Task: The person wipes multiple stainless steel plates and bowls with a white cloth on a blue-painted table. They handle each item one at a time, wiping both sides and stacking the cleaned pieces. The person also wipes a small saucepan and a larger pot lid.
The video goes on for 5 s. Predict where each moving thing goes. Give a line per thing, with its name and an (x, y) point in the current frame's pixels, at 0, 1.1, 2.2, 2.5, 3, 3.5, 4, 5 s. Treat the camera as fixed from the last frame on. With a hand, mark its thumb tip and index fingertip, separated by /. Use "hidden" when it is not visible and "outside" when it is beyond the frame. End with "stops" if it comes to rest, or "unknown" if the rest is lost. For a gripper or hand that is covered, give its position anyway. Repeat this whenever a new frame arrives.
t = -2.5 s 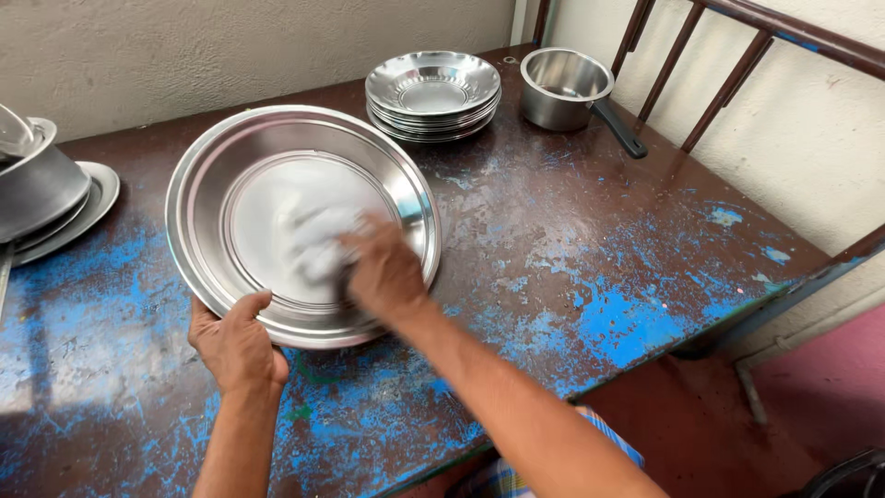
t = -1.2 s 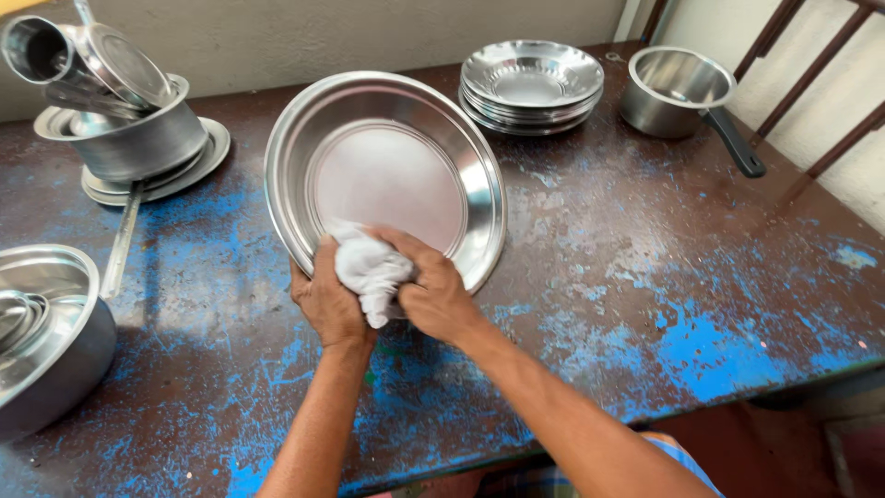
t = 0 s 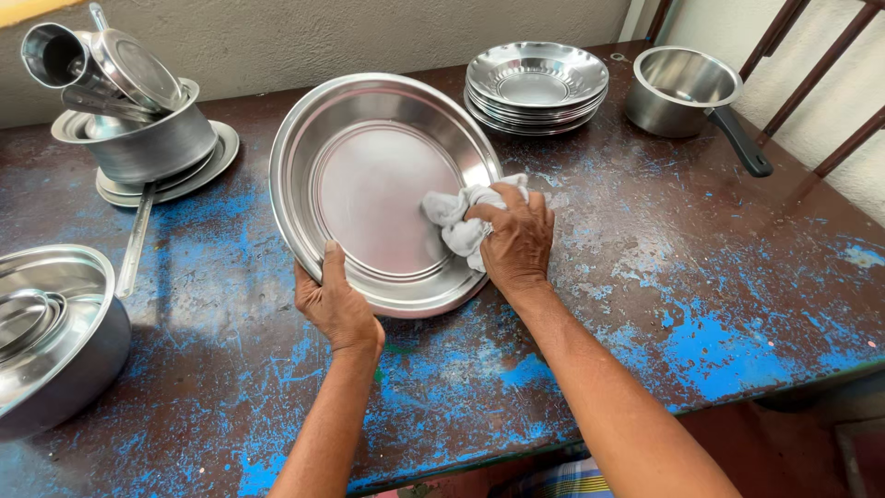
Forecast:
white cloth: (467, 221) (380, 279) (383, 276) (436, 251) (385, 266) (403, 268) (430, 245) (443, 228)
left hand: (330, 246)/(323, 234) (336, 250)/(314, 228) (334, 258)/(316, 240) (334, 261)/(320, 240) (359, 263)/(351, 251) (359, 267)/(352, 260) (359, 269)/(350, 259) (356, 274)/(348, 264)
right hand: (444, 268)/(416, 249) (406, 304)/(374, 283) (415, 291)/(381, 278) (466, 261)/(450, 265) (385, 286)/(388, 280) (435, 282)/(412, 283) (448, 231)/(436, 253) (447, 254)/(441, 253)

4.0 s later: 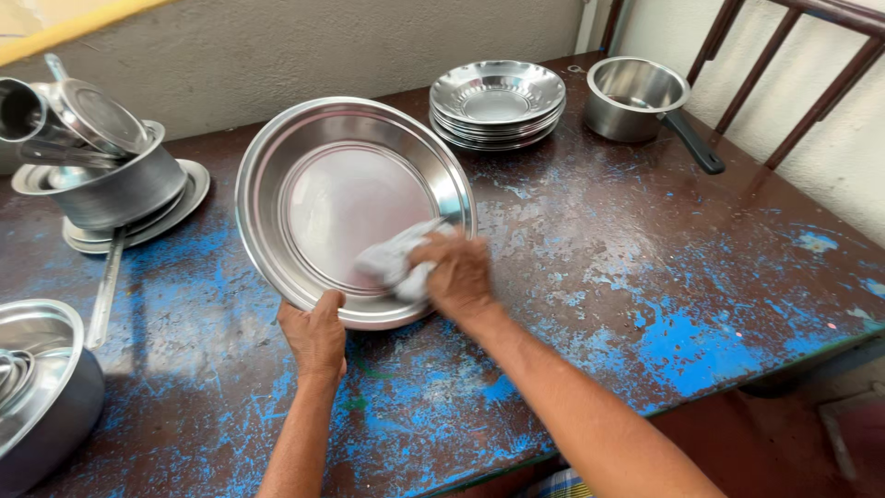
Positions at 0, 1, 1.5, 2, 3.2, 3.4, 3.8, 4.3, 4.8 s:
large stainless steel plate: (355, 213) (349, 211) (352, 214) (342, 210) (354, 213) (352, 218) (337, 210) (356, 208) (355, 205)
white cloth: (401, 260) (412, 242) (381, 270) (344, 295) (410, 263) (392, 278) (347, 279) (363, 295) (371, 280)
left hand: (332, 291)/(322, 281) (330, 296)/(320, 286) (327, 288)/(318, 278) (317, 286)/(310, 277) (319, 284)/(308, 265) (318, 275)/(295, 257) (323, 279)/(312, 266) (331, 281)/(323, 274) (333, 286)/(324, 278)
right hand: (417, 244)/(408, 267) (419, 267)/(413, 266) (406, 295)/(375, 281) (381, 310)/(350, 293) (440, 268)/(413, 273) (417, 297)/(388, 287) (382, 301)/(349, 280) (392, 317)/(368, 316) (403, 290)/(383, 300)

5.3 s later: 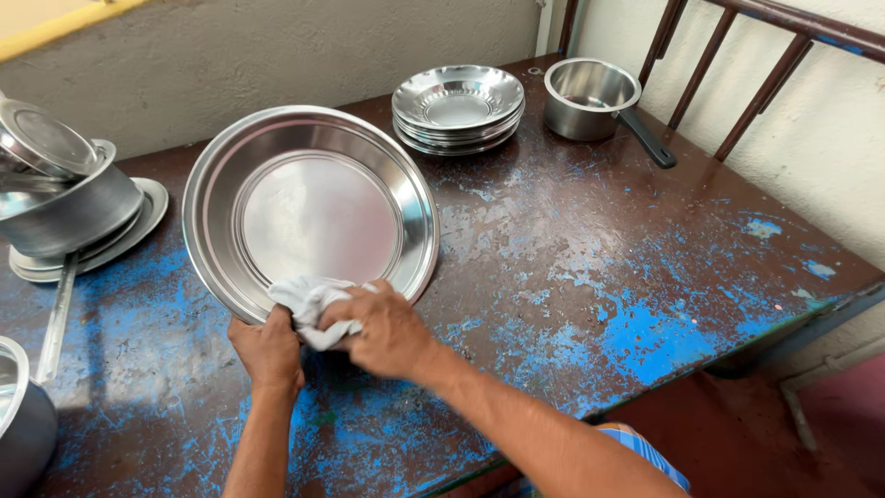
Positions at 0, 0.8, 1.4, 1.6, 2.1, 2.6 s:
white cloth: (312, 308) (349, 281) (312, 300) (387, 233) (376, 257) (313, 291)
right hand: (334, 345)/(324, 336) (370, 313)/(343, 320) (349, 336)/(308, 329) (404, 265)/(390, 267) (391, 292)/(376, 297) (330, 327)/(312, 283)

